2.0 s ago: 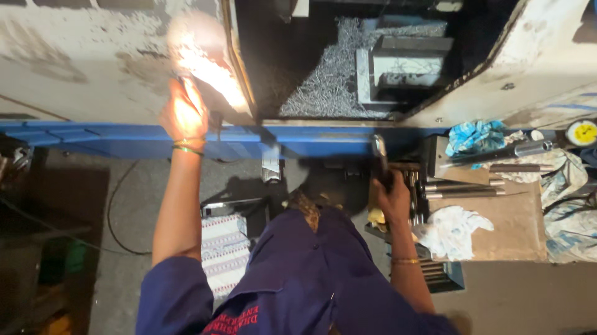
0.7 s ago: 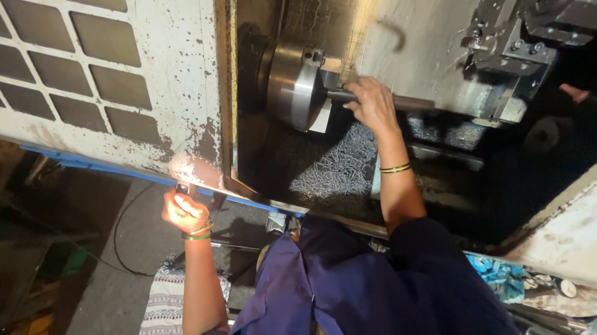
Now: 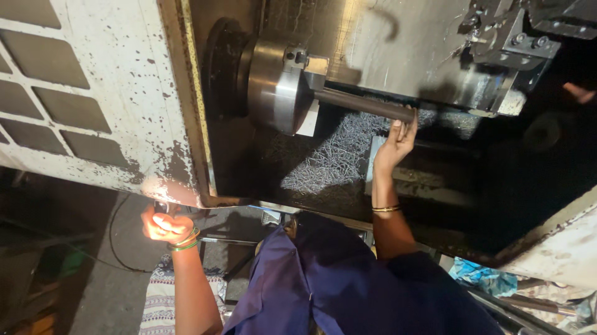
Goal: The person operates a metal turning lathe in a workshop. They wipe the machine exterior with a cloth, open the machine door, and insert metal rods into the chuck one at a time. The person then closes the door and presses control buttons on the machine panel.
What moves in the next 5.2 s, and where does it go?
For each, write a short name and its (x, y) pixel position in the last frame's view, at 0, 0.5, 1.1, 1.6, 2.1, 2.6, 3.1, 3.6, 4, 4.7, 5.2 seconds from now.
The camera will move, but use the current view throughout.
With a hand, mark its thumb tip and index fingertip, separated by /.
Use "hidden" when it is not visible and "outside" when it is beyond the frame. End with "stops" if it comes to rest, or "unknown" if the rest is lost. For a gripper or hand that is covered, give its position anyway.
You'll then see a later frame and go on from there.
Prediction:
thick steel rod: (364, 104) (342, 97) (341, 97) (340, 97) (337, 95) (337, 104) (338, 97) (339, 99) (339, 100) (339, 100) (338, 94)
white sliding lathe door with grid window: (98, 102) (99, 107) (99, 108) (95, 106) (99, 101) (83, 94) (86, 93) (87, 98) (86, 98) (90, 94) (103, 85)
left hand: (155, 211)/(159, 201) (155, 212)/(159, 200) (156, 212)/(160, 201) (157, 212)/(160, 200) (157, 212)/(159, 202) (170, 209)/(155, 212) (181, 207)/(152, 211) (178, 211)/(156, 201) (172, 215)/(165, 197) (191, 203)/(152, 218) (164, 201)/(176, 192)
right hand: (397, 122)/(414, 110) (347, 115)/(369, 92) (359, 102)/(360, 93) (367, 90)/(354, 101) (386, 71)/(406, 32) (387, 54)/(376, 43) (380, 68)/(366, 42) (383, 65)/(372, 41) (381, 65)/(369, 43) (379, 64)/(368, 44) (383, 49)/(370, 34)

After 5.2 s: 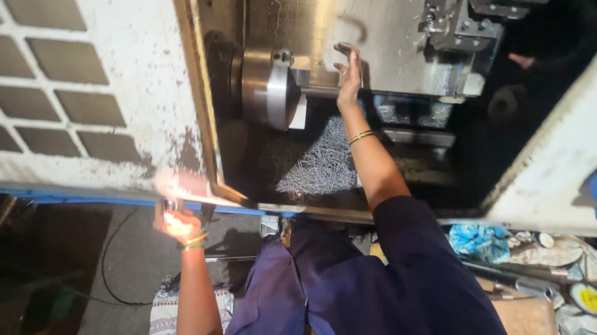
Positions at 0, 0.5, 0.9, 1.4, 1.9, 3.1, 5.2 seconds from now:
white sliding lathe door with grid window: (103, 102) (137, 124) (190, 191) (185, 191) (170, 184) (130, 183) (138, 150)
thin metal chip hook: hidden hidden hidden hidden (452, 313) outside hidden
left hand: (167, 208)/(177, 201) (161, 191)/(172, 201) (142, 190)/(155, 181) (138, 189)/(146, 180) (147, 194)/(150, 176) (165, 182)/(176, 173) (166, 197)/(188, 195)
right hand: (356, 46)/(343, 36) (348, 178)/(351, 172) (440, 300)/(445, 294) (445, 291)/(450, 303) (450, 288)/(454, 298) outside unknown

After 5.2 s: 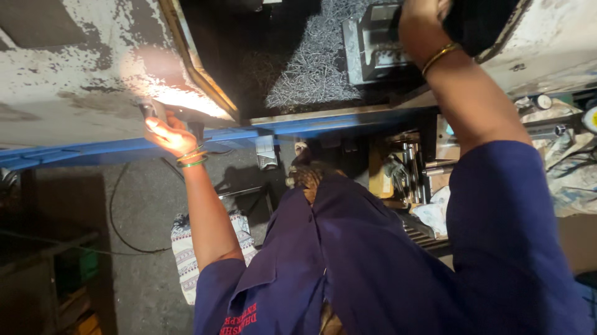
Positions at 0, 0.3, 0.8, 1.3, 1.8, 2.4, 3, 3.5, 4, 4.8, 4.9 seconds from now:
white sliding lathe door with grid window: (93, 65) (97, 70) (78, 63) (60, 42) (43, 19) (30, 34) (38, 101) (46, 104) (45, 74) (87, 37) (104, 57)
thin metal chip hook: hidden hidden hidden hidden outside outside outside outside (326, 2) (359, 141) (382, 161)
left hand: (145, 117)/(169, 116) (144, 119)/(169, 117) (147, 124)/(168, 123) (146, 131)/(170, 129) (150, 137)/(171, 141) (164, 148)/(154, 165) (163, 156)/(147, 170) (163, 173)/(147, 181) (155, 171)/(143, 172) (131, 109)/(154, 113) (128, 107)/(151, 114)

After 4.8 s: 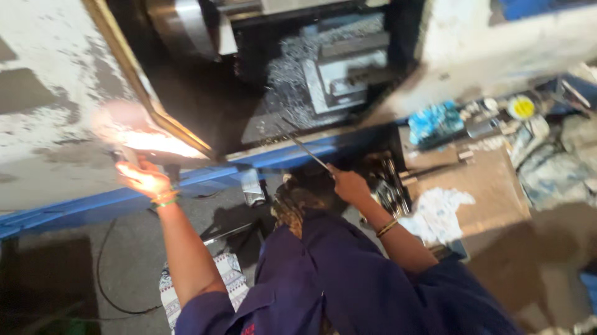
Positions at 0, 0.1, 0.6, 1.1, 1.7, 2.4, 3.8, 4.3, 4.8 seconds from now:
white sliding lathe door with grid window: (65, 102) (81, 117) (119, 152) (115, 137) (136, 116) (211, 60) (243, 49) (214, 101) (214, 101)
thin metal chip hook: (310, 154) (327, 165) (515, 236) (519, 200) outside stops
left hand: (108, 161)/(132, 163) (105, 159)/(129, 163) (93, 155)/(120, 152) (103, 143)/(128, 137) (209, 117)/(222, 126) (333, 97)/(332, 113) (356, 95)/(351, 110) (354, 96)/(350, 112) (353, 99)/(349, 114)
right hand: (336, 180)/(326, 163) (355, 191)/(346, 175) (509, 262)/(512, 263) (445, 204)/(450, 192) (394, 178)/(386, 172) outside outside outside unknown

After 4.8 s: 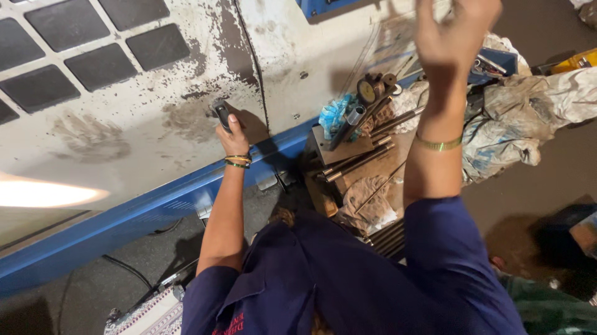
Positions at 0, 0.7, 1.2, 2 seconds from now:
left hand: (232, 111)/(241, 125) (221, 118)/(234, 131) (219, 135)/(220, 136) (332, 192)/(322, 167)

